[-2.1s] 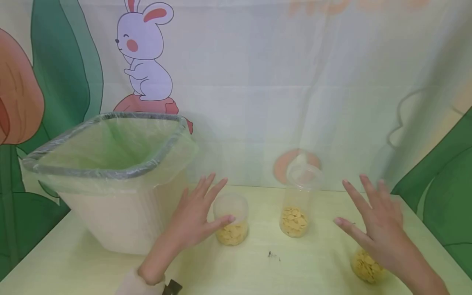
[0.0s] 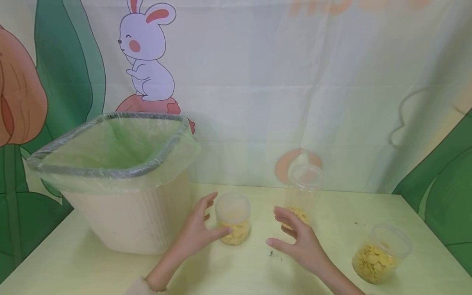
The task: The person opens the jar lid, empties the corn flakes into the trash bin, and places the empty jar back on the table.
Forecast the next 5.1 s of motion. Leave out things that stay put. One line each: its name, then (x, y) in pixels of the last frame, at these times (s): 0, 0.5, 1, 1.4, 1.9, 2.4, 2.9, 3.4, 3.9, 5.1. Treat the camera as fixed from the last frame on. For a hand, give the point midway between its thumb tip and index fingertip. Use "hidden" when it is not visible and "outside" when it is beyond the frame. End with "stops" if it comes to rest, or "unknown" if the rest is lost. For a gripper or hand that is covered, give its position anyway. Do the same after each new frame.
short clear plastic jar of corn flakes: (234, 224) (234, 224) (234, 224) (234, 224) (234, 223) (233, 223) (236, 222) (240, 225) (243, 225) (249, 225)
left hand: (226, 205) (227, 204) (227, 202) (229, 201) (231, 201) (232, 202) (232, 202) (234, 205) stops
right hand: (268, 217) (253, 218) (246, 215) (243, 214) (241, 214) (239, 214) (241, 213) (243, 216) (245, 213) (248, 212)

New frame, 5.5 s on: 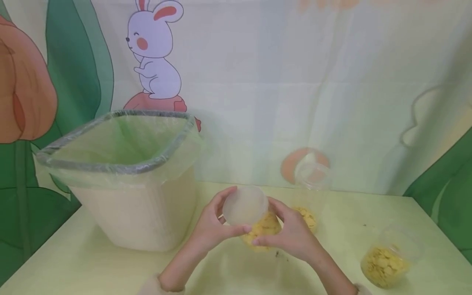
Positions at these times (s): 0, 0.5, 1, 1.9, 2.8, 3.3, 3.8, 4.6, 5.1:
short clear plastic jar of corn flakes: (256, 224) (254, 222) (256, 223) (261, 231) (263, 225) stops
right hand: (253, 212) (252, 211) (253, 213) (258, 218) (260, 216) stops

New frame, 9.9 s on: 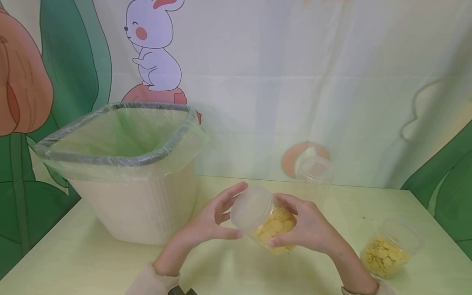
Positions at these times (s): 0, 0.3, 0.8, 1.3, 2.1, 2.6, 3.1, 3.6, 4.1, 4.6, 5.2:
short clear plastic jar of corn flakes: (268, 222) (268, 223) (269, 222) (270, 221) (270, 224) (270, 224) (270, 224) (269, 223) (269, 222) (272, 221) (282, 214)
round translucent jar lid: (251, 207) (251, 209) (252, 208) (253, 207) (253, 209) (252, 210) (252, 209) (251, 208) (250, 207) (248, 204) (243, 200)
right hand: (265, 213) (265, 214) (265, 213) (265, 212) (267, 213) (266, 214) (266, 214) (267, 213) (267, 213) (269, 211) (280, 204)

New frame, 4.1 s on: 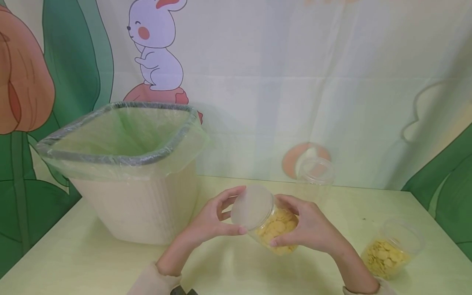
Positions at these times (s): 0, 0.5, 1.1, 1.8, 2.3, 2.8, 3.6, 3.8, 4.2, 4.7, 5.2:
short clear plastic jar of corn flakes: (270, 223) (273, 222) (283, 215) (289, 210) (291, 208) (290, 208) (288, 210) stops
round translucent jar lid: (251, 207) (250, 205) (244, 200) (238, 200) (236, 203) (237, 206) (236, 211) (236, 213) (234, 214) (232, 217) (231, 219)
left hand: (246, 202) (243, 200) (239, 197) (234, 196) (233, 198) (233, 201) (233, 206) stops
right hand: (268, 213) (270, 212) (281, 205) (290, 200) (293, 198) (293, 198) (290, 200) (290, 200) stops

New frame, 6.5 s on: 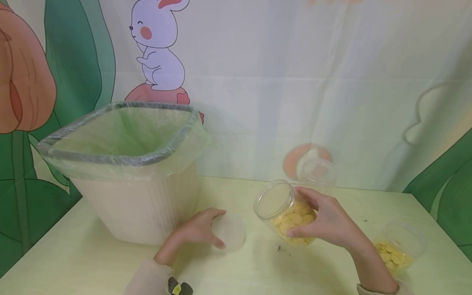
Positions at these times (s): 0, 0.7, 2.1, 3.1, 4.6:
short clear plastic jar of corn flakes: (285, 214) hidden hidden (283, 214) (267, 198)
left hand: (227, 221) (225, 225) (228, 218) (233, 205) (196, 185)

